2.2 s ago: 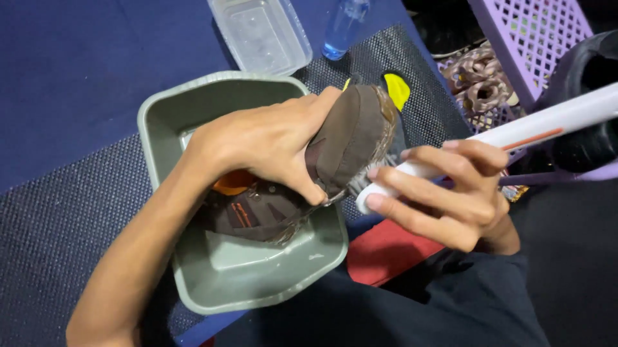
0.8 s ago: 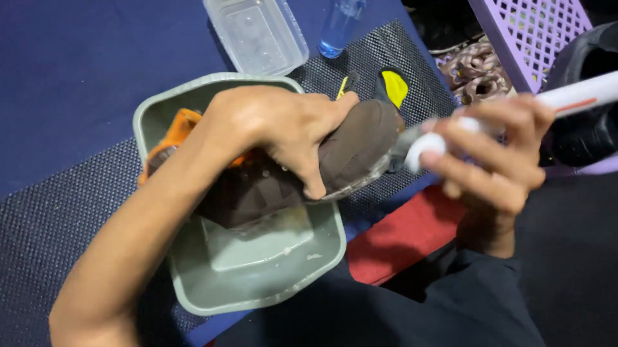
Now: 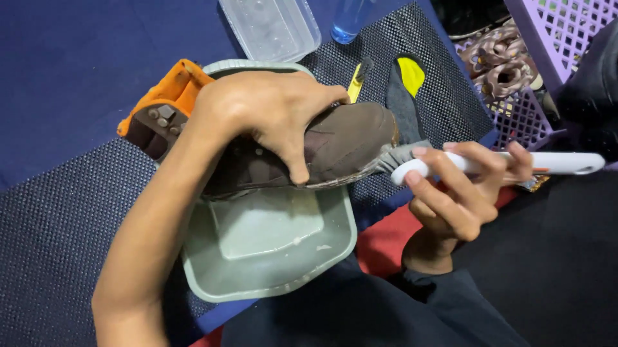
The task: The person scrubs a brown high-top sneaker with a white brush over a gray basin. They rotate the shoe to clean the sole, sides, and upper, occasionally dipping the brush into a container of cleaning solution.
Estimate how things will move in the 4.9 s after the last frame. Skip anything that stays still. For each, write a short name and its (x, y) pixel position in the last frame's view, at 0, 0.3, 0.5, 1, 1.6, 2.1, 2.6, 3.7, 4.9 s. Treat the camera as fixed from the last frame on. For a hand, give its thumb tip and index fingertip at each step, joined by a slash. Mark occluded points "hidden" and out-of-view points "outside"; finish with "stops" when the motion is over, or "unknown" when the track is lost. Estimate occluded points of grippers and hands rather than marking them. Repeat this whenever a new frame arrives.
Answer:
white long-handled scrub brush: (494, 164) (495, 176) (472, 187) (450, 186) (472, 171) (475, 164) (462, 168) (450, 145) (430, 115)
left hand: (297, 187)/(326, 121) (296, 189)/(330, 116) (298, 191)/(333, 109) (327, 183)/(320, 116) (361, 146)/(306, 130) (362, 146)/(308, 131) (359, 144)/(317, 125) (359, 174)/(319, 129) (349, 205)/(327, 128)
right hand: (416, 161)/(388, 193) (392, 186)/(387, 188) (370, 197)/(352, 202) (361, 198)/(349, 203) (377, 182)/(361, 194) (376, 177)/(360, 186) (373, 183)/(354, 190) (411, 167)/(403, 172) (413, 126)/(415, 109)

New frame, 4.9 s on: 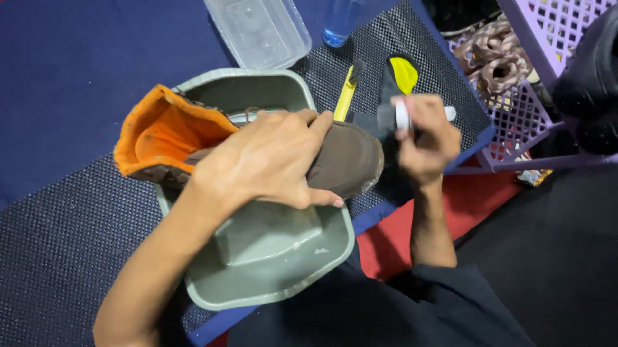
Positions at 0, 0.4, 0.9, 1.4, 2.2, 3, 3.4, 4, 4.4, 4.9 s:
white long-handled scrub brush: (420, 115) (398, 103) (399, 93) (342, 37) (323, 34) (308, 45) (305, 41) (308, 43) (319, 32) outside
right hand: (404, 126)/(405, 109) (363, 96)/(372, 72) (395, 81)/(388, 76) (323, 49)/(319, 21) (319, 33)/(303, 27) (326, 44)/(299, 38) (327, 46)/(295, 38) (328, 47)/(292, 39) (348, 38)/(312, 26) (340, 1)/outside

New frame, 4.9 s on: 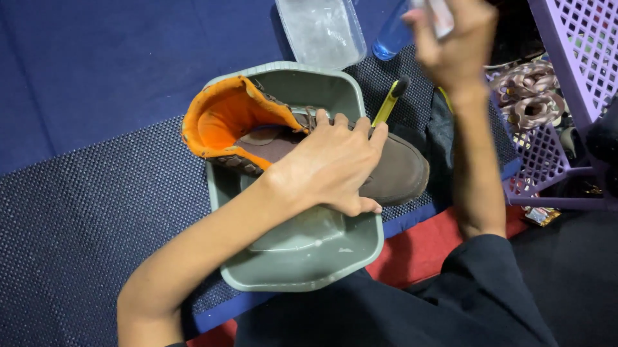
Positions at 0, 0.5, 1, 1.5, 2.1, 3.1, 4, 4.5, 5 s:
brown high-top sneaker with orange lining: (303, 151) (303, 148) (307, 138) (308, 130) (309, 127) (310, 127) (301, 116) stops
white long-handled scrub brush: (439, 14) (412, 21) (409, 33) (464, 67) (497, 110) (517, 153) (473, 151) (456, 159) (471, 153)
left hand: (378, 211)/(372, 132) (384, 211)/(370, 134) (394, 201)/(367, 133) (405, 156)/(379, 115) (406, 142)/(372, 117) (408, 139)/(372, 116) (411, 92)/(361, 93) (410, 89)/(365, 90) (412, 92)/(366, 84)
right hand: (405, 16)/(419, 5) (412, 30)/(407, 16) (408, 85)/(408, 80) (473, 75)/(462, 53) (469, 121)/(472, 105) (453, 163)/(430, 169) (397, 159)/(381, 152) (365, 152)/(357, 158) (389, 146)/(369, 154)

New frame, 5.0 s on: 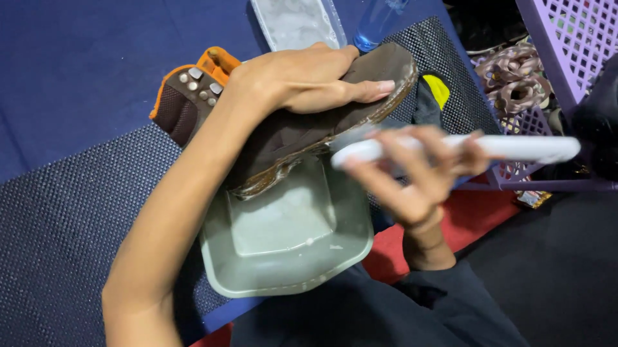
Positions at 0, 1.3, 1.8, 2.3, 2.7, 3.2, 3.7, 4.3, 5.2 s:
brown high-top sneaker with orange lining: (282, 116) (289, 119) (285, 109) (280, 123) (282, 134) (281, 138) (278, 148) (267, 160) (264, 163)
white long-handled scrub brush: (454, 147) (469, 149) (481, 155) (465, 151) (443, 169) (435, 171) (421, 170) (417, 196) (393, 204)
left hand: (390, 88)/(346, 80) (363, 178)/(351, 81) (336, 187)/(363, 98) (324, 190)/(370, 108) (324, 157)/(370, 118) (337, 157)/(369, 135) (345, 170)/(368, 149) (326, 211)/(339, 207) (300, 234)/(315, 232)
right hand: (371, 144)/(351, 154) (403, 143)/(391, 165) (422, 166)/(410, 175) (431, 173)/(421, 181) (421, 184)/(411, 184) (416, 182)/(417, 189) (407, 195)/(405, 201) (387, 238)/(384, 245) (356, 247)/(352, 259)

